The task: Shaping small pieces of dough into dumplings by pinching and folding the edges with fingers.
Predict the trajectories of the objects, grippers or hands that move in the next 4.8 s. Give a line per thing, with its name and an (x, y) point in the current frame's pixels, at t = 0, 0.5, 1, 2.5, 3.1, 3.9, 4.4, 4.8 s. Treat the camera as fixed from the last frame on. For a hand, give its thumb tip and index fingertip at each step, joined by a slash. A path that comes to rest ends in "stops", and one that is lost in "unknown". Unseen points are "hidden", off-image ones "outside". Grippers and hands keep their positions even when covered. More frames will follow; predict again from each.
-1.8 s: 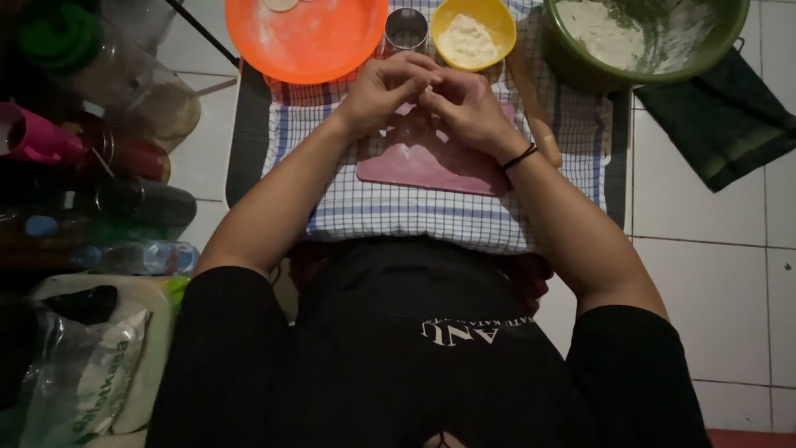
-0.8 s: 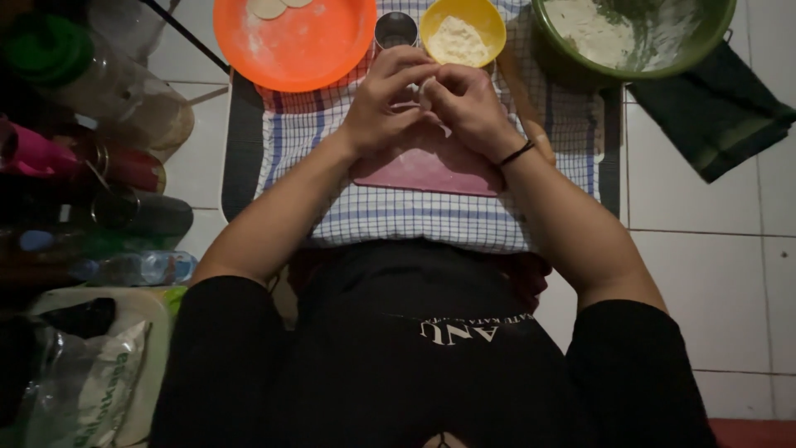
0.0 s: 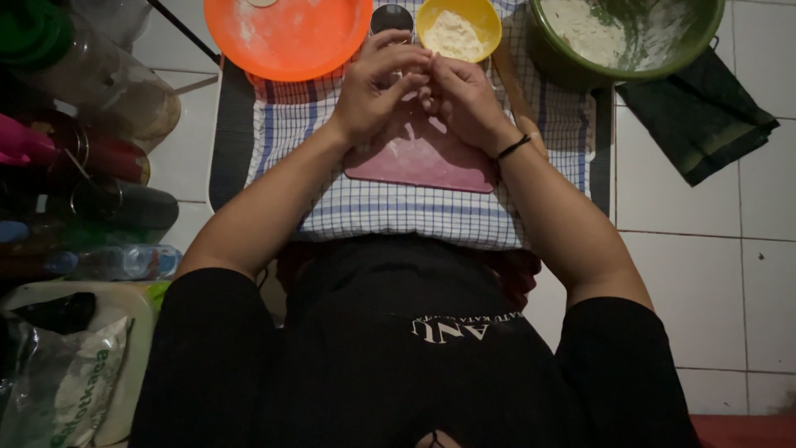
small piece of white dough: (425, 72) hidden hidden (416, 69) (419, 69) (412, 75) (409, 79) (413, 73)
left hand: (421, 82)/(428, 64) (416, 78)/(429, 61) (418, 84)/(427, 68) (411, 70)/(422, 58) (414, 83)/(424, 54) (415, 90)/(418, 66) (415, 85)/(412, 79) (412, 86)/(410, 76)
right hand: (436, 65)/(420, 75) (415, 82)/(411, 78) (423, 77)/(415, 69) (417, 76)/(411, 71) (433, 59)/(416, 79) (422, 72)/(407, 74) (418, 78)/(410, 74) (418, 77)/(409, 73)

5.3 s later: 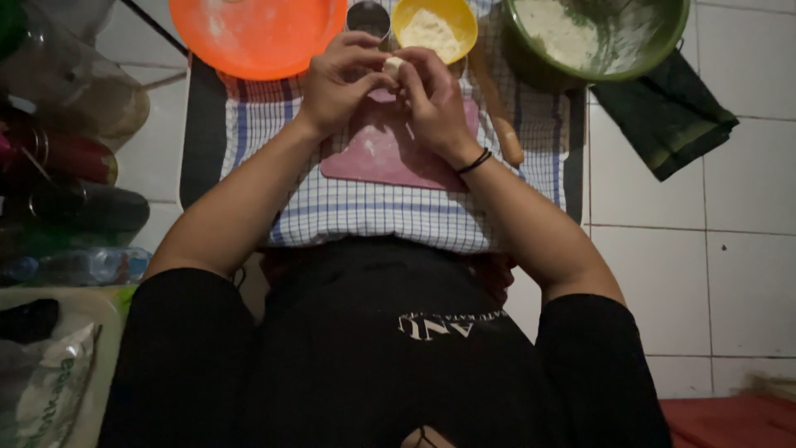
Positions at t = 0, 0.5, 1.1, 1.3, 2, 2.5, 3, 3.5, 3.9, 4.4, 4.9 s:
small piece of white dough: (393, 66) (388, 89) (389, 92) (393, 83) (398, 84) (393, 88) (401, 77) (399, 76) (399, 80) (399, 86) (393, 92)
left hand: (386, 79)/(390, 59) (396, 92)/(394, 80) (391, 93)/(385, 82) (395, 97)/(389, 80) (400, 101)/(400, 75) (395, 106)/(401, 76) (396, 102)/(394, 63) (402, 101)/(393, 66) (399, 86)/(393, 60) (370, 59)/(386, 60) (384, 73)/(400, 76)
right hand: (401, 73)/(394, 58) (392, 83)/(381, 80) (393, 85)/(380, 81) (391, 85)/(379, 78) (388, 90)/(379, 85) (396, 87)/(383, 82) (391, 83)/(381, 73) (397, 84)/(387, 66) (391, 92)/(388, 72) (389, 95)/(386, 86) (387, 101)/(384, 101)

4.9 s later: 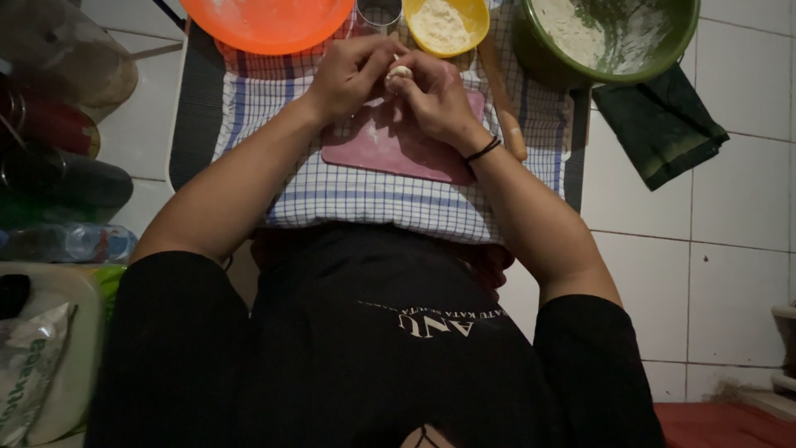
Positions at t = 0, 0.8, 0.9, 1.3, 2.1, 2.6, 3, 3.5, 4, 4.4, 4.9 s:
small piece of white dough: (399, 73) (393, 72) (396, 71) (401, 71) (406, 69) (402, 72) (399, 83) (399, 80) (399, 70) (403, 74) (394, 90)
left hand: (393, 52)/(408, 57) (389, 51)/(399, 71) (387, 51)/(403, 66) (389, 47)/(406, 48) (387, 47)/(406, 53) (389, 46)/(406, 55) stops
right hand: (392, 82)/(390, 82) (398, 73)/(387, 63) (398, 74)/(386, 64) (399, 78)/(388, 63) (386, 90)/(391, 70) (391, 83)/(382, 70) (385, 94)/(380, 80) (391, 90)/(379, 72) (395, 77)/(386, 57) (394, 85)/(384, 70) (392, 85)/(381, 81)

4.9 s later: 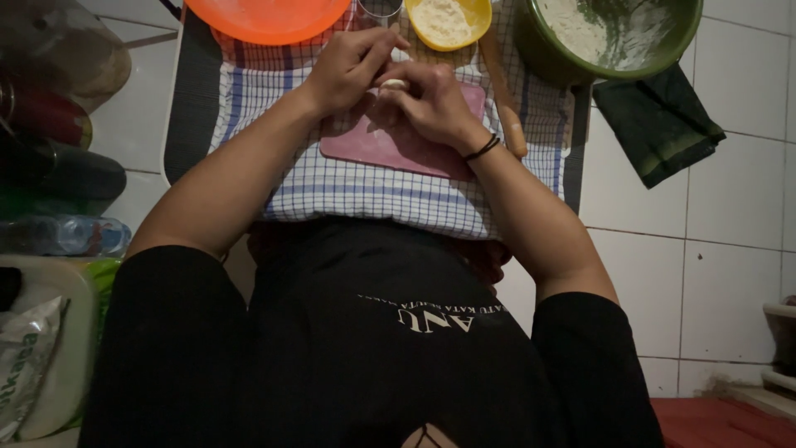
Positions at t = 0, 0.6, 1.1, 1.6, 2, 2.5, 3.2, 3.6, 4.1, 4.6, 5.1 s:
small piece of white dough: (394, 85) (395, 71) (400, 66) (401, 67) (390, 81) (395, 71) (396, 70) (399, 67) (399, 71) (408, 61) (404, 65)
right hand: (392, 79)/(381, 75) (396, 72)/(386, 75) (399, 74)/(384, 48) (395, 81)/(386, 53) (383, 92)/(376, 75) (392, 84)/(384, 61) (395, 68)/(396, 67) (393, 81)/(390, 61) (390, 84)/(388, 77) (392, 82)/(396, 59) (392, 77)/(387, 69)

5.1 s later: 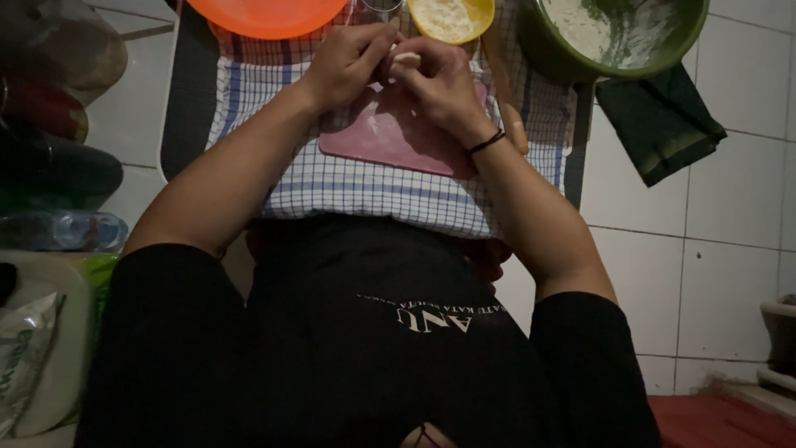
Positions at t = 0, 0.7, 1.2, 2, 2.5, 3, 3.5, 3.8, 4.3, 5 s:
small piece of white dough: (407, 59) (410, 54) (397, 76) (403, 68) (394, 66) (395, 74) (397, 68) (389, 79) (390, 85) (386, 79)

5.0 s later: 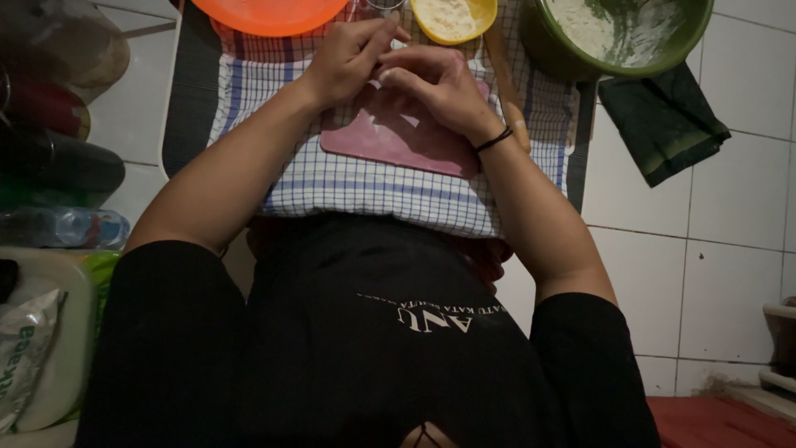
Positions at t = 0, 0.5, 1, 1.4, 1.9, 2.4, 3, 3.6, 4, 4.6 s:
small piece of white dough: (387, 77) (391, 80) (396, 72) (415, 55) (410, 58) (411, 54) (408, 57) (404, 61) (415, 51) (419, 47)
left hand: (391, 26)/(408, 47) (390, 29)/(407, 48) (383, 25)/(402, 45) (391, 26)/(409, 48) (390, 29)/(407, 47) (392, 28)/(407, 48) (393, 32)/(408, 51) (393, 30)/(406, 49) (391, 32)/(407, 49) (392, 32)/(396, 59)
right hand: (389, 78)/(379, 63) (391, 81)/(384, 67) (392, 79)/(388, 67) (399, 63)/(389, 61) (397, 67)/(399, 88) (402, 60)/(397, 85) (405, 57)/(394, 82) (401, 64)/(393, 87) (400, 65)/(390, 51) (420, 45)/(394, 44)

